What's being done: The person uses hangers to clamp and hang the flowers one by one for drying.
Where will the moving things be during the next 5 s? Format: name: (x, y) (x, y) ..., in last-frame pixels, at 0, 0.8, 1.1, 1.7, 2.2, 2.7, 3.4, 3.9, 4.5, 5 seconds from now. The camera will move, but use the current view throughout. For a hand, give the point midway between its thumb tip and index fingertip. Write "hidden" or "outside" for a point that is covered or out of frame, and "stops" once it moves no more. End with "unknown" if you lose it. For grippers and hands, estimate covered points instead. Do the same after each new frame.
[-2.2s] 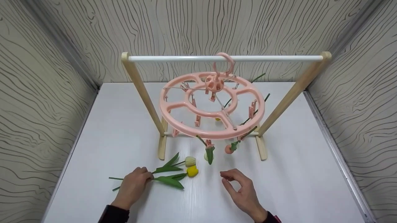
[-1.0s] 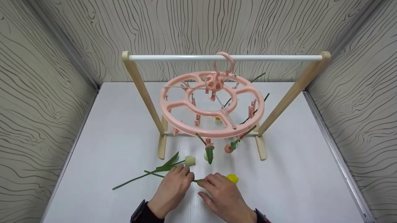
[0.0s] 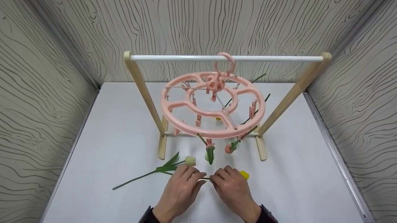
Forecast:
yellow tulip: (210, 178) (212, 176) (211, 176) (199, 176) (196, 174) stops
left hand: (210, 185) (201, 170) (202, 170) (195, 167) (192, 164) stops
right hand: (216, 185) (215, 183) (213, 184) (228, 164) (225, 140) (229, 140) (250, 134) (258, 128) (265, 119) (265, 117)

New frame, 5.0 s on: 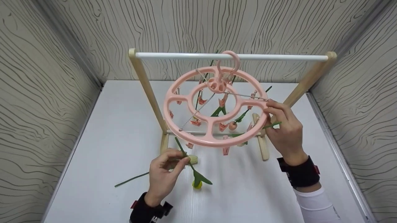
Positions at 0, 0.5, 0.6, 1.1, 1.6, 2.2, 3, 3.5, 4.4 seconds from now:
yellow tulip: (195, 172) (195, 172) (195, 172) (196, 171) (197, 170) (196, 169) (197, 169) (200, 167) (210, 162)
left hand: (192, 163) (193, 164) (193, 163) (194, 163) (195, 162) (195, 162) (196, 162) (200, 161) (215, 162)
right hand: (268, 116) (268, 118) (268, 118) (269, 119) (275, 125) (243, 156) (218, 146) (222, 150) (221, 154)

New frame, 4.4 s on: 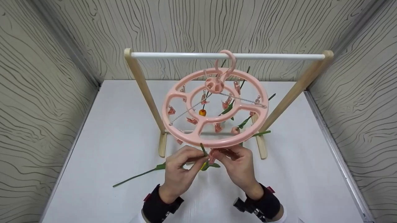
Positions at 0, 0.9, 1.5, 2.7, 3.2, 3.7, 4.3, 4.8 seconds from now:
yellow tulip: (208, 161) (209, 161) (210, 157) (211, 153) stops
left hand: (213, 161) (213, 157) (212, 158) (171, 169) (150, 179) (149, 181) (145, 179) (144, 178)
right hand: (218, 153) (218, 156) (219, 156) (232, 166) (223, 183) (221, 186) (215, 190) (191, 193)

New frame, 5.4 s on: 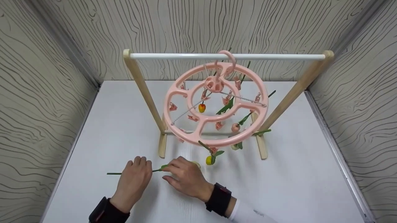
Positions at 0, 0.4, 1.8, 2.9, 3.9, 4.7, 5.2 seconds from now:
white tulip: (157, 170) (158, 170) (165, 162) (169, 160) (167, 160) (167, 158) (170, 156)
left hand: (148, 176) (151, 175) (171, 174) (171, 160) (168, 158) (168, 156) (172, 153)
right hand: (167, 179) (164, 173) (168, 169) (173, 167) (186, 146) (184, 141) (190, 147)

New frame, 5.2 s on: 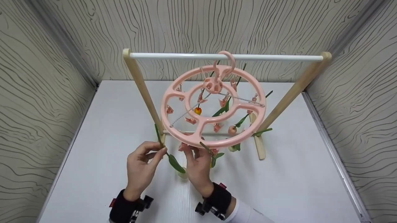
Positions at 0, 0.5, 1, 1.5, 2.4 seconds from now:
white tulip: (169, 155) (175, 154) (179, 154) (181, 155) (182, 153)
left hand: (170, 153) (178, 152) (183, 152) stops
right hand: (188, 147) (193, 151) (191, 151) (191, 151) (195, 156)

